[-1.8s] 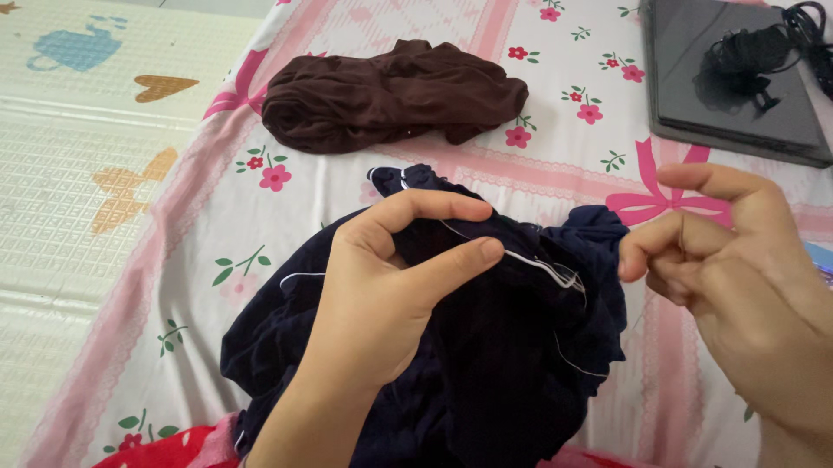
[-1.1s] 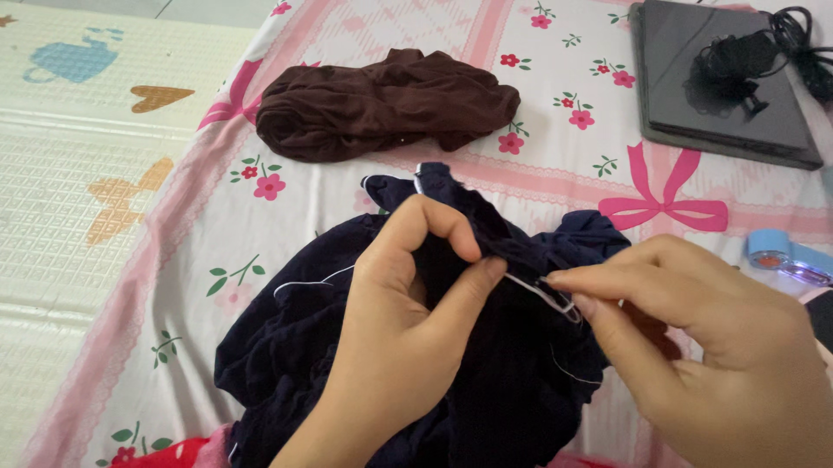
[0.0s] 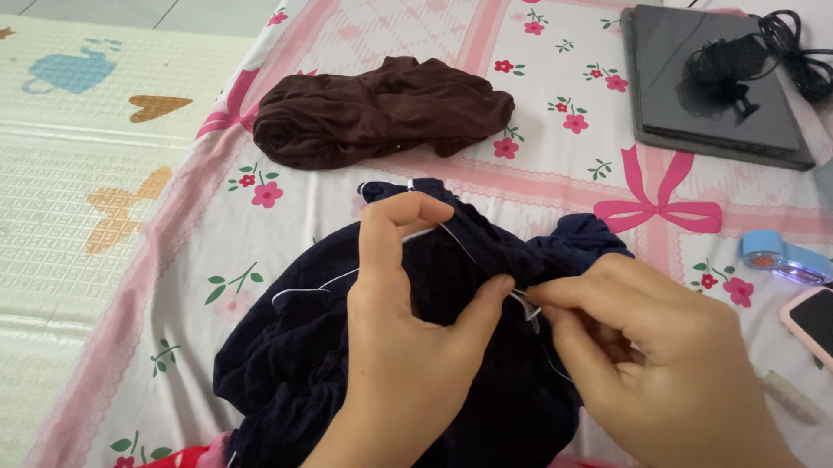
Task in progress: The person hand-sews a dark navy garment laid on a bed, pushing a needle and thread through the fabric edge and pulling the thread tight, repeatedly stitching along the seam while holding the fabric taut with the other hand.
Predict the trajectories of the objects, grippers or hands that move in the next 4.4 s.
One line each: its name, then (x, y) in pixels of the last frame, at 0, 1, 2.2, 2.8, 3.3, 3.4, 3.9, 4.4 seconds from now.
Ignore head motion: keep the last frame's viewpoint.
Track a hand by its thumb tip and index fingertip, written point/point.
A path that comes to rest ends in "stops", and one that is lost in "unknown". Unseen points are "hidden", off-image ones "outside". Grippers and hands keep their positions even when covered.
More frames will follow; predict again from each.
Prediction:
sewing needle with white thread: (526, 295) hidden (510, 288) (498, 296) (505, 298) (505, 299) (508, 302) (503, 296)
left hand: (505, 284)/(442, 213) (502, 283)/(465, 249) (466, 263)/(423, 221) (461, 281)/(428, 251) (468, 274)/(435, 245) (467, 275)/(434, 246) (463, 285)/(421, 256) (467, 281)/(452, 257)
right hand: (557, 324)/(548, 297) (515, 292)/(516, 296) (532, 289)/(526, 275) (526, 302)/(516, 290) (529, 301)/(522, 289) (529, 301)/(525, 290) (531, 311)/(522, 304) (524, 305)/(515, 301)

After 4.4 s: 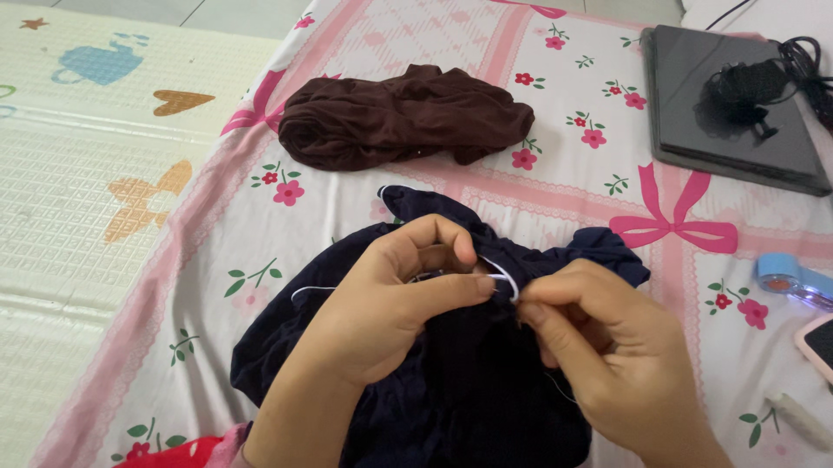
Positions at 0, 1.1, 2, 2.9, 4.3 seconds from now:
sewing needle with white thread: (518, 304) (532, 294) (535, 284) (535, 285) (534, 265)
left hand: (484, 287)/(471, 262) (491, 277)/(490, 265) (515, 287)/(516, 271) (514, 280)/(513, 270) (512, 278)/(507, 256)
right hand: (539, 314)/(530, 310) (551, 304)/(539, 300) (550, 290)/(537, 291) (545, 291)/(538, 280) (539, 282)/(549, 261)

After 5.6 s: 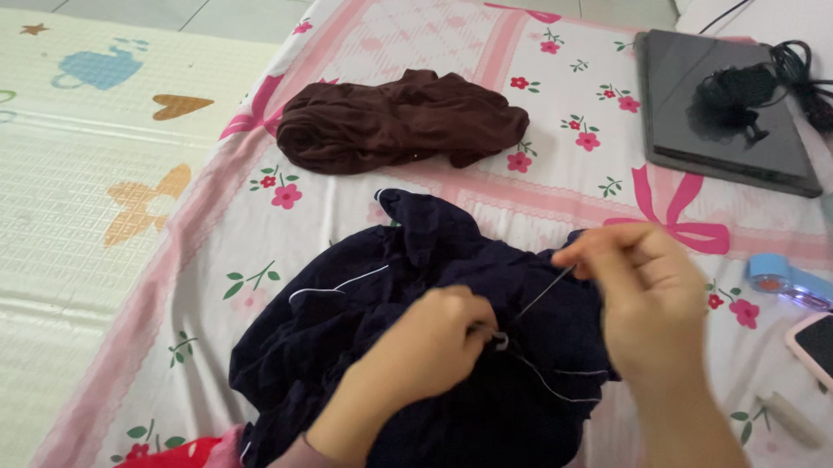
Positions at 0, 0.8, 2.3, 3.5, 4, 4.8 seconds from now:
sewing needle with white thread: (565, 272) (612, 282) (627, 247) (557, 260) (541, 278) hidden
left hand: (488, 330)/(492, 329) (444, 237)/(446, 227) (399, 226)/(392, 229) (493, 293)/(491, 293) (460, 259)/(455, 286) (461, 218)/(468, 212)
right hand: (586, 248)/(580, 249) (675, 240)/(676, 226) (803, 275)/(812, 293) (569, 242)/(573, 249) (556, 285)/(560, 274) (467, 329)/(488, 308)

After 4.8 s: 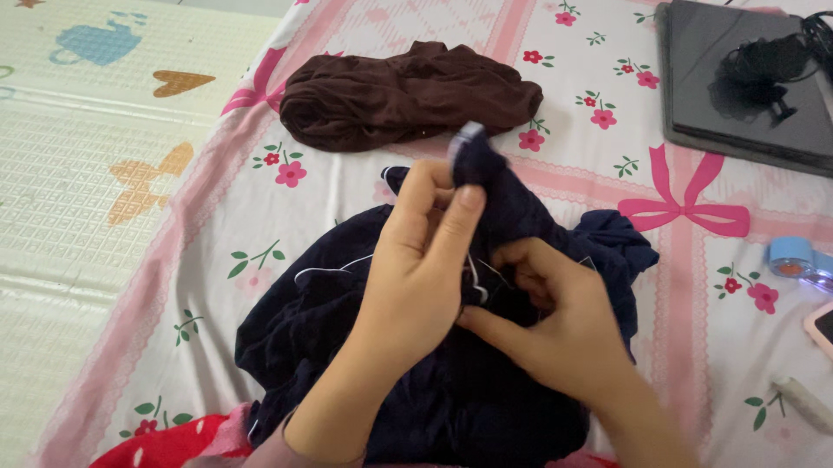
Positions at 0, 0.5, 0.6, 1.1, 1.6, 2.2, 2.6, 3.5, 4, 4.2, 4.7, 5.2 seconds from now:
sewing needle with white thread: hidden hidden hidden hidden (555, 332) (566, 329) (556, 326) (529, 295) (532, 279) (536, 284) (547, 285) (534, 312)
left hand: (471, 196)/(479, 190) (497, 233)/(491, 232) (477, 247)/(478, 229) (519, 251)/(525, 243) (492, 247)/(486, 217) (495, 247)/(501, 247) (506, 260)/(511, 251) (504, 252)/(464, 225) (495, 245)/(436, 229) (509, 250)/(451, 233) (504, 251)/(470, 214) (508, 255)/(473, 243)
right hand: (474, 311)/(497, 290) (589, 265)/(601, 270) (593, 265)/(604, 267) (556, 275)/(585, 296) (563, 314)/(585, 312) (551, 275)/(545, 256) (541, 288)/(541, 269) (531, 287)/(530, 277) (551, 286)/(558, 296) (542, 283)/(541, 270) (552, 265)/(554, 242) (532, 280)/(534, 273)

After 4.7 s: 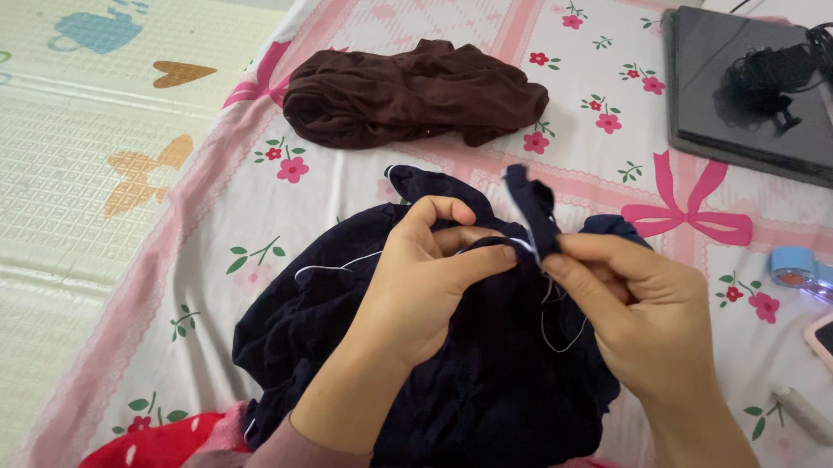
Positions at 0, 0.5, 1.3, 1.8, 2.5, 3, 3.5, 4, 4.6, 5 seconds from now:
sewing needle with white thread: (549, 289) (535, 316) (549, 319) (566, 318) (537, 275) (532, 276) (513, 268) (522, 272) (532, 277) (528, 294)
left hand: (507, 253)/(473, 215) (512, 257)/(476, 244) (527, 258)/(517, 245) (526, 282)/(493, 246) (497, 244)/(446, 199) (510, 252)/(455, 206) (505, 247)/(443, 211) (506, 264)/(469, 246) (457, 230)/(440, 203) (494, 253)/(489, 267)
right hand: (555, 268)/(557, 246) (534, 283)/(536, 277) (551, 296)/(555, 288) (553, 323)/(551, 315) (581, 302)/(559, 278) (561, 294)/(555, 274) (527, 277)/(525, 267) (519, 272)/(524, 272) (554, 260)/(542, 252) (553, 272)/(537, 264)

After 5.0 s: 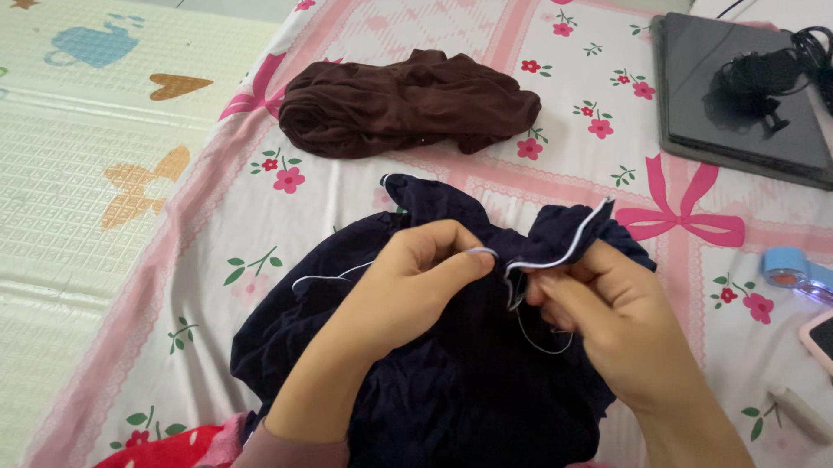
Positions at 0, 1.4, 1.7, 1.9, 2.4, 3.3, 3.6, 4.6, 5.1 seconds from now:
sewing needle with white thread: (525, 299) hidden hidden (507, 293) (513, 299) (512, 309) (507, 303) (501, 304) (508, 286)
left hand: (489, 259)/(485, 273) (505, 282)/(502, 286) (497, 272)/(486, 267) (495, 268)/(481, 246) (484, 266)/(493, 270) (480, 273)/(485, 276) (477, 280)/(476, 284) (465, 277)/(476, 266) (471, 277)/(462, 273)
right hand: (549, 276)/(533, 269) (502, 284)/(493, 280) (512, 285)/(506, 285) (515, 284)/(515, 286) (528, 285)/(516, 281) (533, 286)/(520, 280) (519, 290)/(511, 279) (520, 299)/(499, 291) (519, 287)/(501, 280)

